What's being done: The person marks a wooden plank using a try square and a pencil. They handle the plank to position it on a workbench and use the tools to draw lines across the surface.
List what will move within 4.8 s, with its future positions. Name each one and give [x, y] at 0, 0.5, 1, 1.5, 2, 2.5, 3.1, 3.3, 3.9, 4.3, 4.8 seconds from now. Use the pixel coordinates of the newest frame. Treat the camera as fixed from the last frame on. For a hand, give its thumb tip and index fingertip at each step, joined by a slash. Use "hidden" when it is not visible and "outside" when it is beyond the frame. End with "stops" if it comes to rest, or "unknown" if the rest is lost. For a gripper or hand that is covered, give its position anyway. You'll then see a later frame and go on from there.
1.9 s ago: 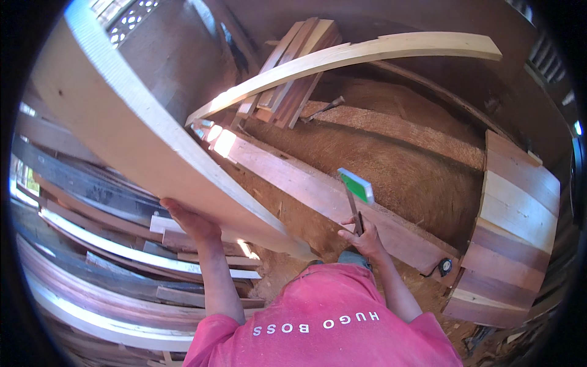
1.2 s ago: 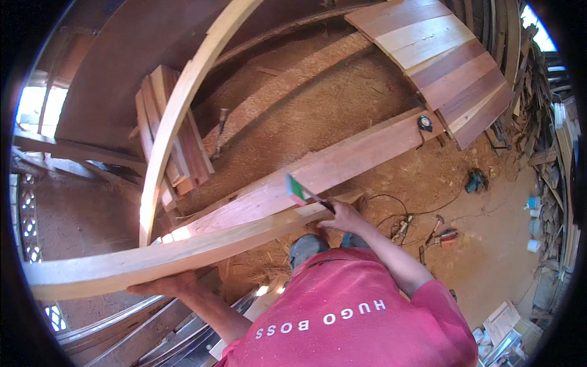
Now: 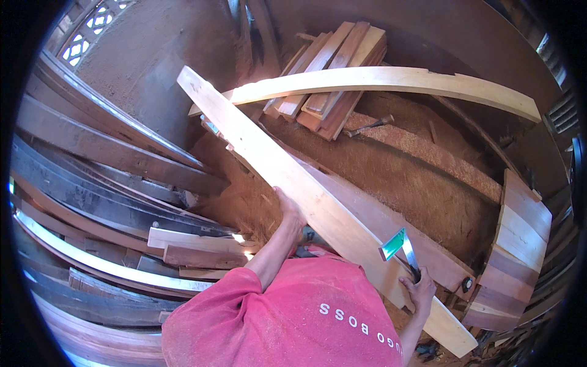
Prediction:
light wooden plank with a notch: [316, 206] [315, 200] [329, 221] [333, 216] [344, 222] [380, 225] stops
try square with green handle: [405, 246] [385, 217] [355, 202] [356, 198] [384, 247] [379, 237] [366, 231] [367, 224] [373, 223] stops
black pencil: [415, 273] [386, 243] [360, 217] [360, 213] [364, 266] [361, 265] [344, 252] [346, 247] [351, 278] [357, 266] [366, 257]
left hand: [274, 187]/[295, 179] [266, 175]/[281, 185] [264, 158]/[270, 174] [269, 154]/[270, 170] [303, 170]/[290, 175] [371, 223]/[372, 227] [331, 241]/[354, 236] [327, 235]/[357, 236] [335, 238]/[361, 237] stops
right hand: [401, 280]/[417, 273] [382, 244]/[395, 227] [351, 228]/[365, 221] [355, 222]/[366, 217] [360, 261]/[362, 269] [358, 262]/[373, 271] [344, 242]/[344, 240] [346, 237]/[345, 235] [357, 265]/[354, 260] [366, 255]/[366, 254] [368, 247]/[370, 248]

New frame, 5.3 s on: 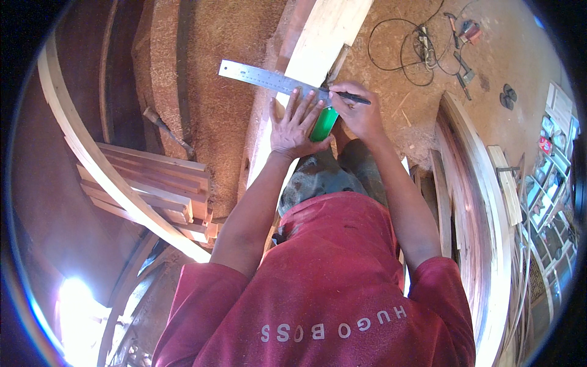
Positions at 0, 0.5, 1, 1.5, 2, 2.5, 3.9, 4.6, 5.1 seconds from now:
try square with green handle: [292, 86] [291, 87] [292, 88] [337, 38] [326, 26] [315, 18] [324, 30] [334, 36] [332, 36]
black pencil: [349, 96] [343, 91] [378, 102] [380, 64] [366, 43] [359, 39] outside [312, 37] [309, 37]
left hand: [330, 141]/[322, 102] [329, 141]/[322, 102] [327, 141]/[320, 102] [326, 46]/[307, 17] [339, 91]/[316, 64] [366, 117]/[357, 106] [345, 28]/[354, 46] stops
right hand: [333, 97]/[333, 91] [328, 94]/[328, 87] [362, 105]/[361, 103] [369, 68]/[374, 61] [366, 51]/[368, 43] [371, 43]/[360, 31] outside [318, 46]/[317, 38] [314, 47]/[314, 39]

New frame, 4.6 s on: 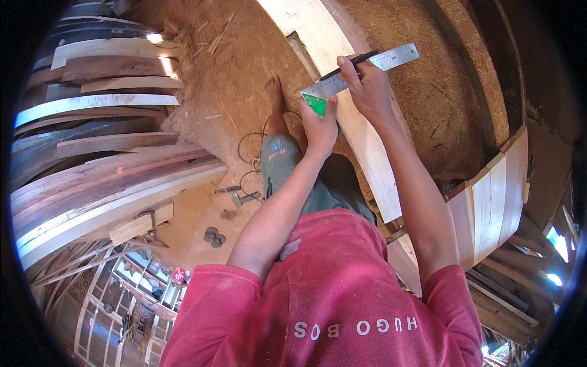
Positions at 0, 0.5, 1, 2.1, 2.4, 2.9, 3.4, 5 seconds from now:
black pencil: [349, 64] [351, 63] [339, 62] [338, 62] [361, 54] [377, 59] [379, 59] [362, 61]
right hand: [338, 61]/[344, 69] [341, 58]/[344, 66] [328, 60]/[337, 69] [328, 62]/[336, 65] [346, 52]/[353, 56] [380, 45]/[365, 56] [359, 59]/[359, 61] [334, 77]/[335, 74]

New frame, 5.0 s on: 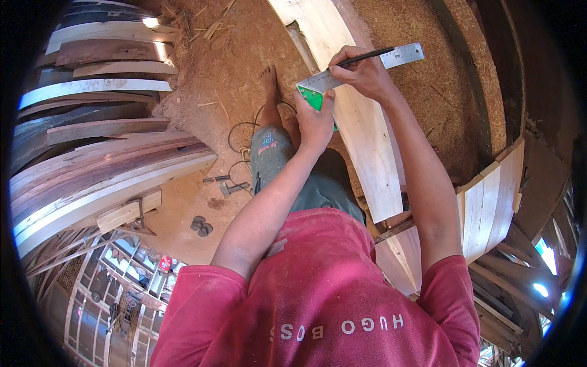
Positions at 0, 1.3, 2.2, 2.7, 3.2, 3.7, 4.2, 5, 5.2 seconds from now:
try square with green handle: [328, 80] [292, 5] [306, 28] [312, 22] [303, 34] stops
black pencil: [363, 57] [385, 45] [356, 36] [359, 27] [341, 10] [337, 9] stops
left hand: [331, 91]/[311, 87] [273, 23]/[261, 21] [256, 9]/[258, 10] [281, 8]/[254, 5] stops
right hand: [332, 71]/[333, 68] [369, 26]/[371, 13] [353, 29]/[339, 19] [337, 9]/outside [307, 20]/[308, 18] stops

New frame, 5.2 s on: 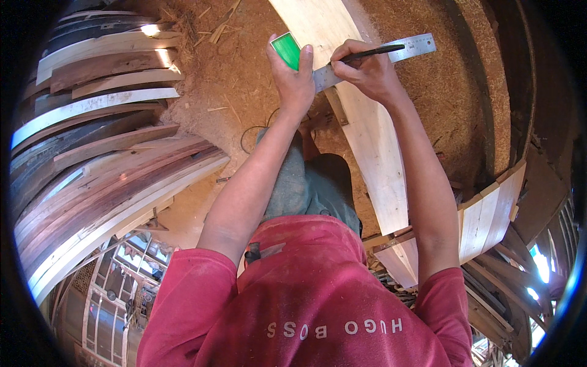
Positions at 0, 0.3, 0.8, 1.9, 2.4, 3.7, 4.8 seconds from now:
try square with green handle: [327, 77] [327, 76] [334, 68] [348, 118] [338, 120] stops
black pencil: [367, 53] [367, 54] [402, 133] [353, 171] [330, 168] stops
left hand: [311, 47]/[275, 35] [310, 47]/[276, 35] [290, 89]/[282, 81] [330, 81]/[319, 84] [313, 70]/[303, 62] stops
right hand: [333, 66]/[335, 63] [333, 65]/[334, 62] [382, 99]/[381, 84] [345, 179]/[344, 159] [336, 181]/[320, 172] stops

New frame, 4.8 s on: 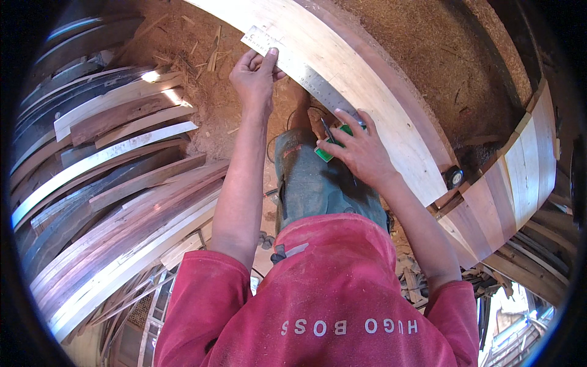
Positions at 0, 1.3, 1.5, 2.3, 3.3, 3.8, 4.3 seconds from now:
black pencil: [332, 139] [336, 140] [369, 132] [303, 39] [335, 113] [336, 112] [344, 46]
right hand: [339, 150]/[324, 144] [342, 150]/[324, 140] [346, 121]/[333, 102] [290, 42]/[287, 34] [336, 119]/[341, 96] [336, 119]/[341, 95] [325, 42]/[323, 41]

